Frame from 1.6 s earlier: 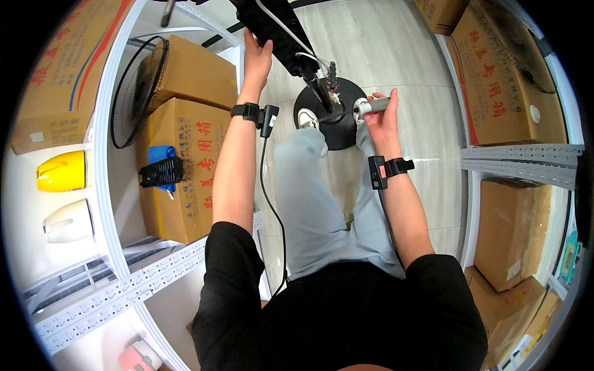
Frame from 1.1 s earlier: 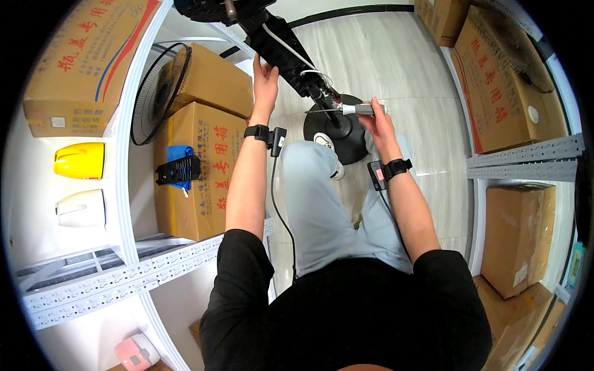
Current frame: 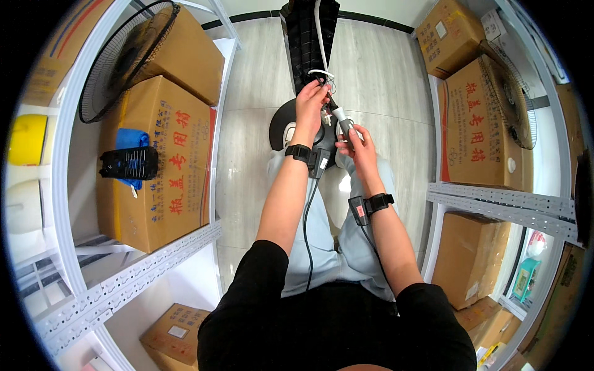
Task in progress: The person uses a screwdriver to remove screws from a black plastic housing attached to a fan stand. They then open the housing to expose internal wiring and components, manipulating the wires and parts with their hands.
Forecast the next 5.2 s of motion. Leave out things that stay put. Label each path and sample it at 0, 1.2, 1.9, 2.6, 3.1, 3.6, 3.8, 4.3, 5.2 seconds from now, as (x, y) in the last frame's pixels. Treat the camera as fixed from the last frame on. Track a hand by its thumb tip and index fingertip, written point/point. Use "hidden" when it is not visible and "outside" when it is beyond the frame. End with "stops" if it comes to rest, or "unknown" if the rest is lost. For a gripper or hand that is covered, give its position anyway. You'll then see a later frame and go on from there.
right hand: (352, 130)/(349, 126) (355, 124)/(346, 125) (336, 127)/(348, 113) (353, 118)/(338, 125) (346, 121)/(343, 125) (345, 125)/(353, 122) (340, 126)/(348, 122) (340, 129)/(352, 120) (344, 130)/(346, 124)

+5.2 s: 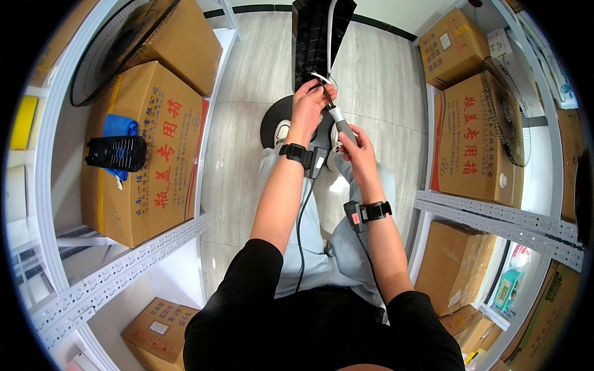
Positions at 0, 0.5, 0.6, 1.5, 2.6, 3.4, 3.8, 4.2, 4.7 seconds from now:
gray and white screwdriver: (340, 121) (338, 123) (338, 122) (340, 125) (353, 132) stops
right hand: (342, 133)/(344, 127) (342, 131)/(339, 131) (337, 134)/(344, 129) (337, 139)/(347, 129) (350, 145)/(361, 134) stops

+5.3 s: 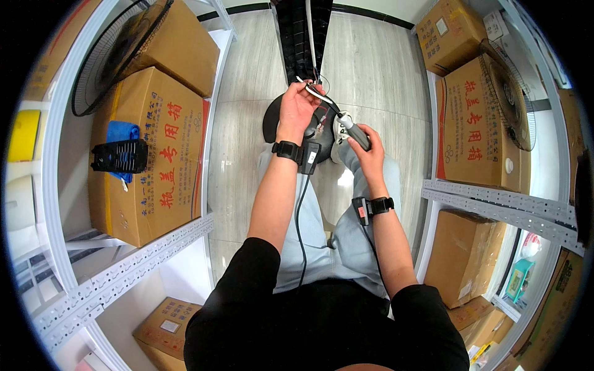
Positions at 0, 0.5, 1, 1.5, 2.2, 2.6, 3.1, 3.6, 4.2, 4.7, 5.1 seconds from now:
gray and white screwdriver: (350, 125) (350, 127) (343, 120) (342, 119) (340, 116) (341, 115) (337, 112) stops
left hand: (301, 83)/(309, 82) (305, 81)/(311, 81) (306, 73)/(314, 73) (303, 71)/(311, 74) (301, 70)/(308, 72) (302, 68)/(309, 71) (300, 68)/(309, 69) (300, 68)/(309, 69) (303, 70)/(308, 68) (307, 73)/(313, 69) (309, 73)/(311, 68)
right hand: (349, 139)/(359, 126) (350, 140)/(357, 130) (343, 132)/(348, 126) (342, 131)/(348, 125) (343, 125)/(346, 123) (345, 123)/(346, 121) (341, 120)/(341, 118) (339, 120)/(340, 119) (339, 117)/(334, 118) (338, 117)/(334, 119) (334, 122)/(346, 115)

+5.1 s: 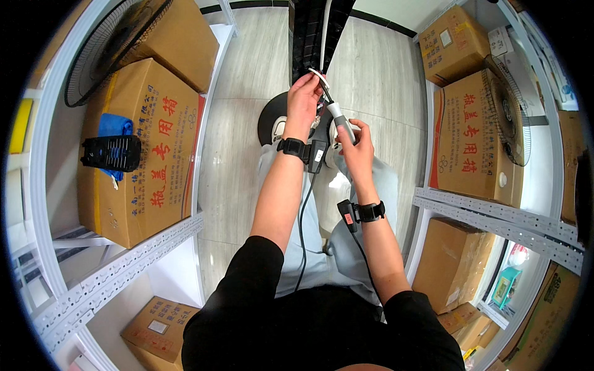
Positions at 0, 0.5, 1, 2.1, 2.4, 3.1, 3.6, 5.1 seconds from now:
right hand: (338, 129)/(350, 122) (343, 125)/(343, 125) (343, 124)/(343, 122) (340, 125)/(346, 122) (342, 124)/(350, 120) (342, 121)/(348, 117) (345, 120)/(337, 121) (342, 117)/(333, 116)

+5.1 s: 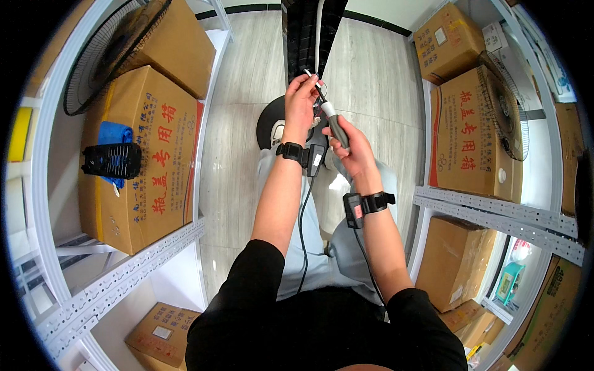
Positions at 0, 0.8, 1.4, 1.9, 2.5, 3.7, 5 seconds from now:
gray and white screwdriver: (331, 116) (334, 115) (335, 122) (371, 66) (375, 78) (390, 107) (345, 157)
black pedestal fan stand: (305, 65) (307, 65) (306, 66) (307, 67) (347, 98) (355, 90) (355, 90)
black slotted plastic cover: (112, 160) (112, 160) (112, 160) (112, 160) (112, 160) (112, 160) (263, 123)
left hand: (311, 78)/(309, 77) (311, 78)/(310, 76) (306, 81)/(309, 79) (295, 46)/(285, 23) (338, 63)/(341, 42) (198, 135)/(201, 131) (281, 159)/(286, 150)
right hand: (337, 119)/(329, 119) (332, 120)/(337, 114) (332, 132)/(333, 127) (353, 67)/(356, 61) (361, 82)/(362, 81) (378, 99)/(380, 96) (330, 162)/(327, 145)

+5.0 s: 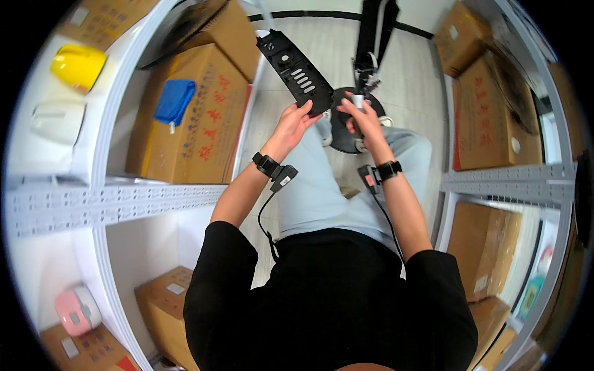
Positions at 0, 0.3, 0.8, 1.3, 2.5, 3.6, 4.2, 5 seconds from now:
gray and white screwdriver: (358, 103) (369, 111) (381, 126) (385, 117) (384, 105) (345, 85) (345, 87) (343, 90)
black slotted plastic cover: (296, 71) (328, 73) (323, 93) (313, 87) (318, 96) (318, 87) (315, 87) (313, 86)
white timer switch with red wires: hidden hidden hidden hidden (369, 99) (324, 88) stops
left hand: (309, 102)/(314, 99) (338, 108)/(342, 106) (317, 87)/(320, 85) (311, 86)/(311, 85) (299, 86)/(315, 84) (323, 91)/(325, 88) stops
right hand: (345, 102)/(346, 97) (355, 112)/(358, 104) (372, 121)/(370, 120) (374, 115)/(378, 110) (377, 96)/(373, 100) (330, 86)/(332, 88) stops

